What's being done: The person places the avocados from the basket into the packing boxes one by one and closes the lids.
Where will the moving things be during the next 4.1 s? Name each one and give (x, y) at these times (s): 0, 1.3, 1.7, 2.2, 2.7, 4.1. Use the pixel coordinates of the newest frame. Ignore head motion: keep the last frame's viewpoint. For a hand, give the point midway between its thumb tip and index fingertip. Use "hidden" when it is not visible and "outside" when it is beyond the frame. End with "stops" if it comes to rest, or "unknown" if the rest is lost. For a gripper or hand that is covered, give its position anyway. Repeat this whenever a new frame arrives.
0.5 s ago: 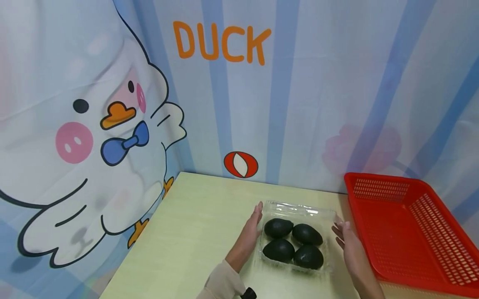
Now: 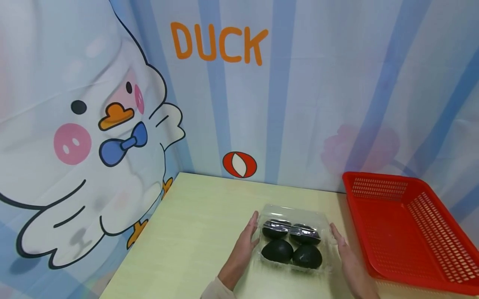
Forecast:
right hand: (325, 220) (322, 260) stops

